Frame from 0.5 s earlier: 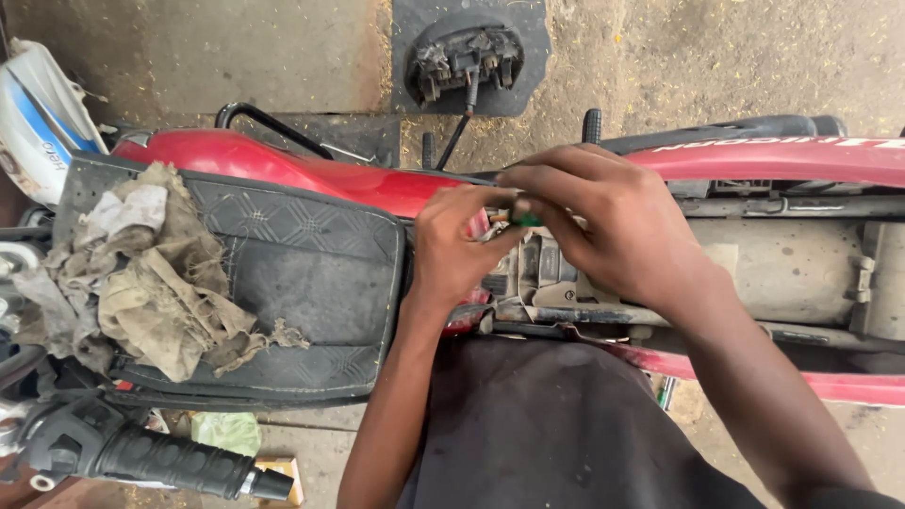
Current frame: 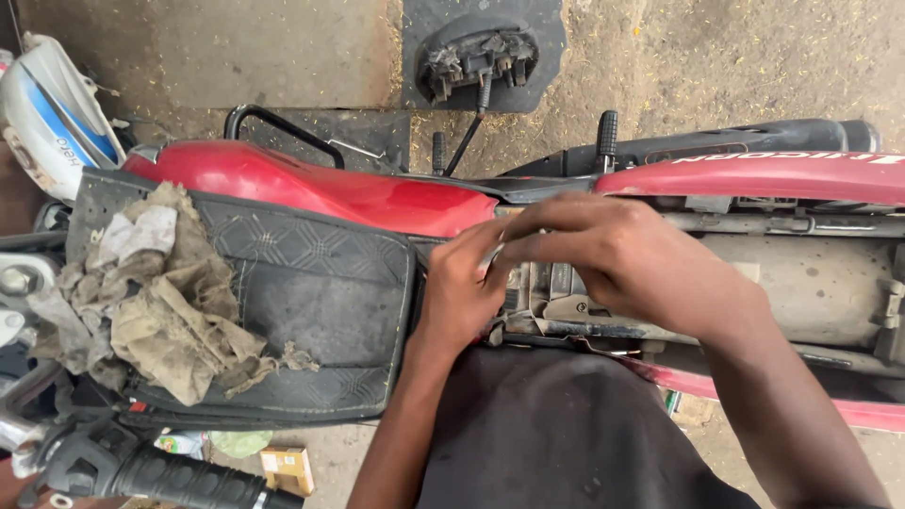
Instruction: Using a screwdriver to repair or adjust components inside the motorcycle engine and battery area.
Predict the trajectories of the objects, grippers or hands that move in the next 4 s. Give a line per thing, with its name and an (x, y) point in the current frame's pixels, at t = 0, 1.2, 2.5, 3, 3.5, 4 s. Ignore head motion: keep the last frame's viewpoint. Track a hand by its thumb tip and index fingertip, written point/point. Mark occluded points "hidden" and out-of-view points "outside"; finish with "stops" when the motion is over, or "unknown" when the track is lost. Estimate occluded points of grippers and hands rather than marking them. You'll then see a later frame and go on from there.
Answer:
green-handled screwdriver with yellow shaft: hidden (505, 211) (290, 315) (299, 263) (309, 252) (312, 256)
dusty black plastic cover: (563, 286) (563, 286) (562, 265) (570, 264) stops
left hand: (515, 251)/(518, 219) (527, 218)/(491, 188) (322, 286)/(284, 285) (312, 248)/(290, 251) (322, 239)/(296, 244) (330, 241)/(307, 247)
right hand: (575, 263)/(508, 256) (627, 203)/(625, 172) (580, 265)/(581, 262) (580, 263)/(576, 261) (575, 266)/(573, 273) (575, 269)/(571, 276)

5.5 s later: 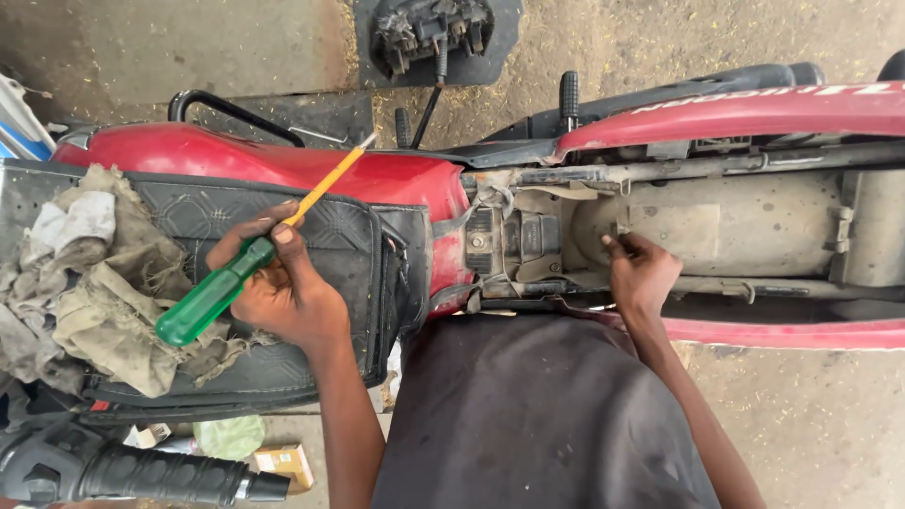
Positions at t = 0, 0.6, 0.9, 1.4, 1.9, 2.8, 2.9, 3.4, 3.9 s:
green-handled screwdriver with yellow shaft: (264, 245) (271, 238) (269, 232) (266, 231) (271, 231) (271, 233) (270, 230) (274, 229) (282, 229)
dusty black plastic cover: (539, 236) (539, 236) (539, 236) (538, 225) (538, 235) (553, 224) (552, 226) (558, 222) (564, 226)
left hand: (279, 225)/(257, 223) (283, 223)/(259, 221) (283, 214)/(260, 212) (280, 216)/(257, 215) (289, 210)/(263, 212) (288, 214)/(265, 214) (289, 213)/(264, 213) (293, 216)/(266, 216) (298, 207)/(272, 209)
right hand: (605, 237)/(617, 233) (620, 230)/(637, 235) (546, 234)/(564, 226) (536, 228)/(536, 232) (535, 234)/(536, 243) (548, 226)/(550, 236) (550, 226)/(550, 236) (556, 225)/(552, 228) (561, 229)/(559, 230)

